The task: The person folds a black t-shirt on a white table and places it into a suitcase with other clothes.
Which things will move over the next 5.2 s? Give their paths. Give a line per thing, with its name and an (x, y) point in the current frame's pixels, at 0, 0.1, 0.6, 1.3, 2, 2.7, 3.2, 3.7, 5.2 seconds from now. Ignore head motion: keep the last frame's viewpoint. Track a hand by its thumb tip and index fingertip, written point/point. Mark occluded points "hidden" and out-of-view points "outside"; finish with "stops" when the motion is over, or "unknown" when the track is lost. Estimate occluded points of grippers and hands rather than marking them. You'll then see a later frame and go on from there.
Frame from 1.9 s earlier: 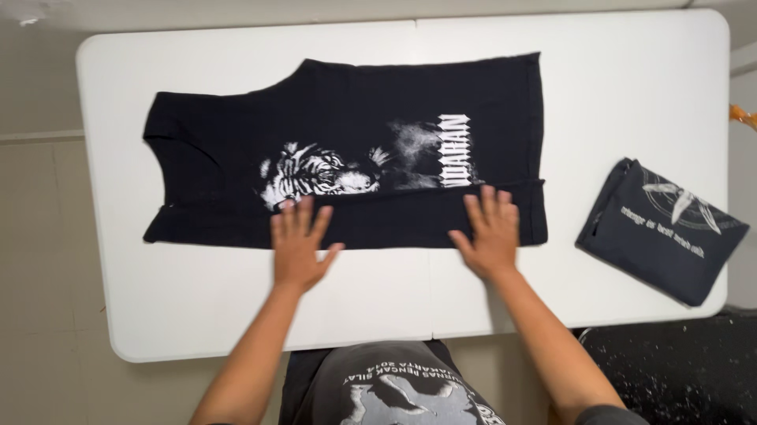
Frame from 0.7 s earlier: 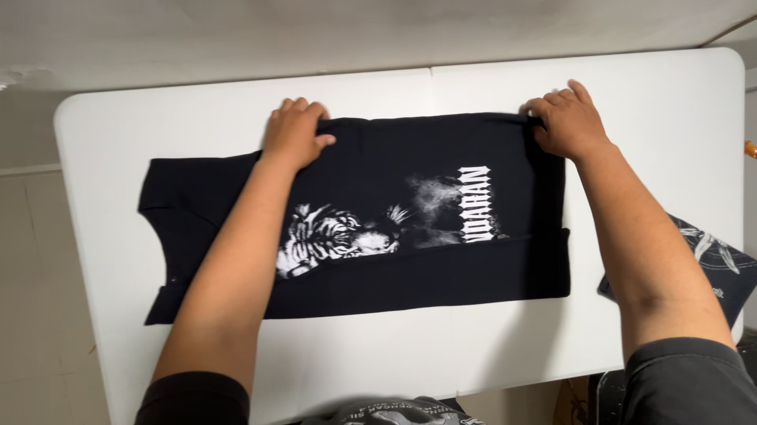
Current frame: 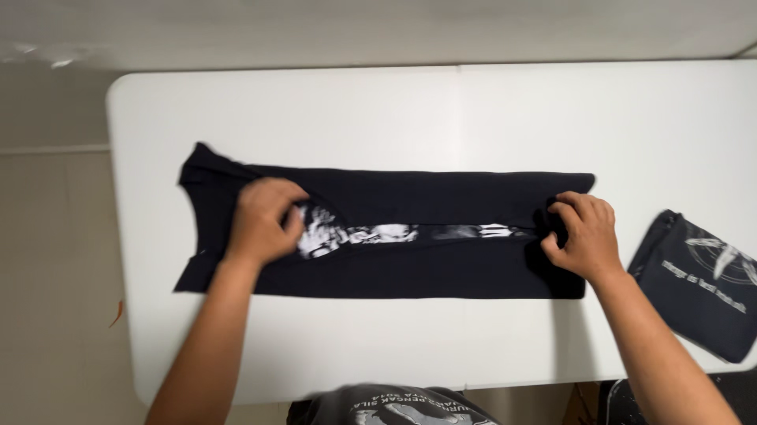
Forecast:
black sleeveless shirt with tiger print: (390, 234) (398, 238) (400, 256) (401, 260) (388, 244) (398, 245) (428, 261) (425, 264) (392, 228)
left hand: (291, 209)/(295, 196) (231, 181)/(229, 156) (234, 180)/(237, 168) (270, 228)/(269, 215) (354, 236)/(354, 228) (290, 226)/(280, 198) (239, 211)/(244, 200) (236, 204)/(245, 198) (441, 272)/(454, 232)
right hand: (549, 232)/(550, 211) (490, 222)/(492, 207) (366, 218)/(359, 200) (441, 255)/(446, 236) (567, 246)/(564, 238) (516, 233)/(534, 199) (303, 240)/(299, 196) (295, 240)/(293, 207) (504, 293)/(537, 268)

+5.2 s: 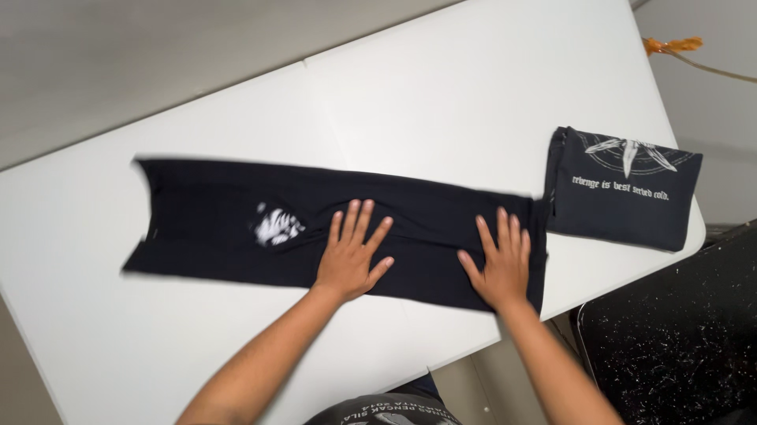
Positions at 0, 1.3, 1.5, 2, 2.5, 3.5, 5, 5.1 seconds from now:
black sleeveless shirt with tiger print: (341, 234) (448, 196) (443, 197) (420, 213) (405, 211) (388, 232) (386, 232) (391, 224)
left hand: (392, 259)/(388, 217) (437, 218)/(432, 184) (405, 340)/(418, 307) (315, 380)/(333, 326) (342, 349)/(357, 325) (276, 337)/(305, 328) (298, 384)/(314, 349) (301, 357)/(320, 338)
right hand: (461, 253)/(481, 218) (427, 273)/(464, 253) (446, 286)/(478, 266) (373, 326)/(418, 327) (378, 337)/(392, 326) (331, 377)/(329, 344) (298, 388)/(318, 353) (320, 376)/(327, 346)

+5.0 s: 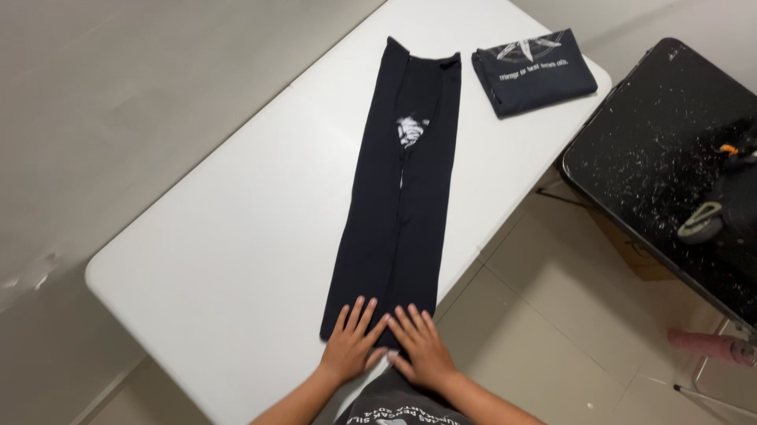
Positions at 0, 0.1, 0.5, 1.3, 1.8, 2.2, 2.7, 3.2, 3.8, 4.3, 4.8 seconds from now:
black sleeveless shirt with tiger print: (399, 198) (400, 193) (397, 198) (397, 235) (401, 217) (393, 211) (398, 203) (399, 195) (390, 217) (396, 216) (389, 217)
left hand: (388, 353)/(387, 313) (380, 335)/(388, 308) (374, 315)/(381, 303) (369, 362)/(380, 345) (385, 200)/(406, 190) (378, 145)/(371, 131) (370, 116)/(364, 119) (356, 179)/(341, 181) (343, 273)/(335, 275) (341, 271)/(336, 277) (340, 278)/(333, 279)
right hand: (389, 357)/(391, 317) (402, 345)/(397, 311) (387, 347)/(396, 307) (428, 367)/(420, 352) (457, 211)/(451, 205) (437, 145)/(447, 156) (446, 134)/(449, 142) (427, 219)/(448, 201) (431, 282)/(436, 282) (442, 274)/(447, 266) (433, 283)/(436, 283)

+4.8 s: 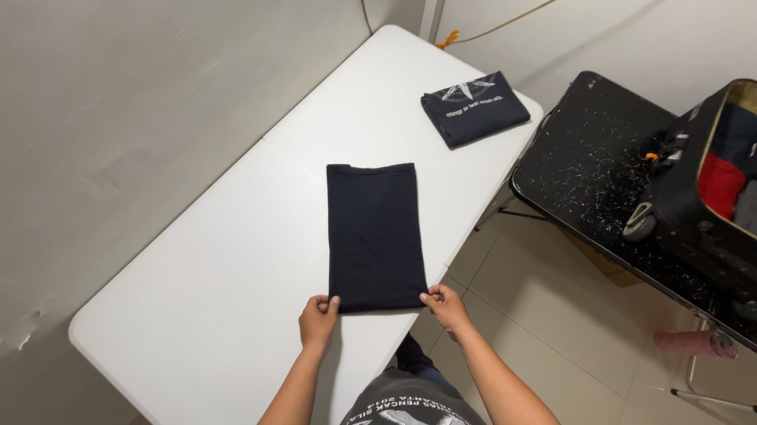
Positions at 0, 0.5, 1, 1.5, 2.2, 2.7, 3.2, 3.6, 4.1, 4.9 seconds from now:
black sleeveless shirt with tiger print: (375, 238) (374, 261) (371, 252) (398, 244) (405, 241) (405, 239) (404, 241) (400, 233) (396, 232) (407, 218)
left hand: (334, 300)/(328, 302) (346, 318)/(324, 298) (381, 264)/(360, 242) (417, 250)/(422, 221) (454, 184)/(456, 180) (454, 180)/(453, 176) (454, 182)/(450, 181) (458, 177)/(458, 175) (441, 174)/(438, 172) (419, 239)/(406, 213)
right hand: (422, 297)/(425, 296) (398, 320)/(403, 292) (396, 298)/(398, 285) (427, 223)/(438, 201) (458, 187)/(461, 183) (458, 188)/(462, 192) (460, 188)/(462, 192) (470, 194)/(467, 193) (474, 217)/(477, 218) (431, 221)/(434, 194)

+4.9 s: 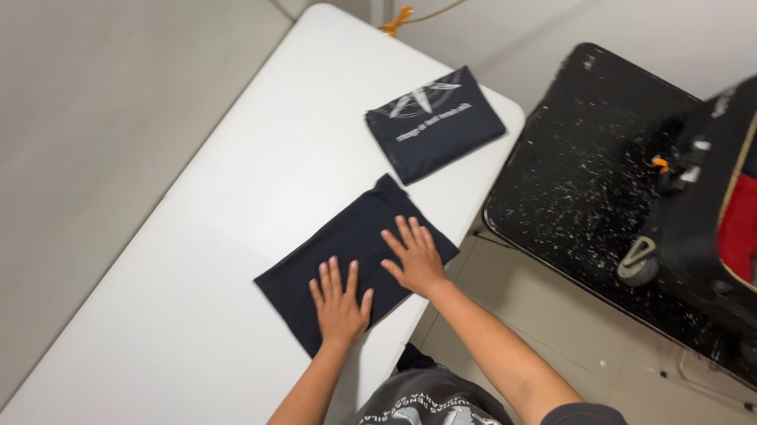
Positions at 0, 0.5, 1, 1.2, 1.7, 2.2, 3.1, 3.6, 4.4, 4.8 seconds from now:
black sleeveless shirt with tiger print: (355, 266) (328, 318) (338, 321) (333, 317) (326, 320) (326, 320) (321, 306) (321, 317) (323, 326) (333, 334)
left hand: (371, 290)/(352, 261) (318, 357)/(300, 323) (245, 298)/(244, 299) (233, 295)/(232, 294) (273, 309)/(254, 284) (310, 357)/(288, 330) (265, 392)/(261, 392) (278, 392)/(256, 380) (304, 316)/(282, 301) (316, 252)/(294, 242)
right hand: (384, 262)/(385, 230) (364, 328)/(366, 292) (383, 232)/(391, 230) (384, 229)/(390, 230) (345, 270)/(351, 238) (358, 318)/(359, 286) (420, 312)/(428, 308) (407, 322)/(433, 300) (369, 265)/(376, 232) (368, 269)/(380, 244)

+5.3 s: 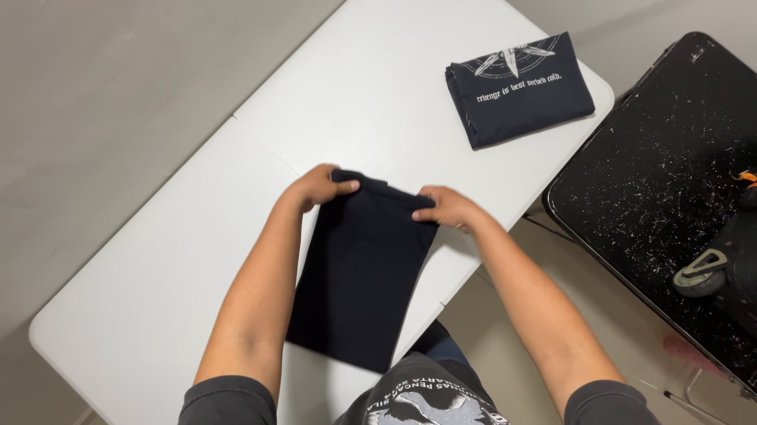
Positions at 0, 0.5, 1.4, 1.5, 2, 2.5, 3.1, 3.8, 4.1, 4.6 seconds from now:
black sleeveless shirt with tiger print: (358, 272) (378, 167) (360, 240) (356, 242) (355, 234) (348, 230) (362, 230) (377, 254) (377, 269) (375, 254)
left hand: (360, 185)/(347, 177) (319, 213)/(315, 202) (319, 258)/(308, 242) (332, 262)/(310, 239) (315, 273)/(329, 241) (394, 270)/(386, 235) (407, 307)/(396, 270) (364, 328)/(377, 307) (338, 315)/(336, 305) (329, 212)/(321, 217)
right hand: (415, 216)/(415, 205) (455, 222)/(440, 188) (365, 315)/(370, 283) (381, 260)/(390, 228) (401, 295)/(414, 255) (412, 254)/(417, 226) (412, 288)/(418, 259) (444, 322)/(420, 301) (437, 306)/(432, 296) (423, 223)/(427, 235)

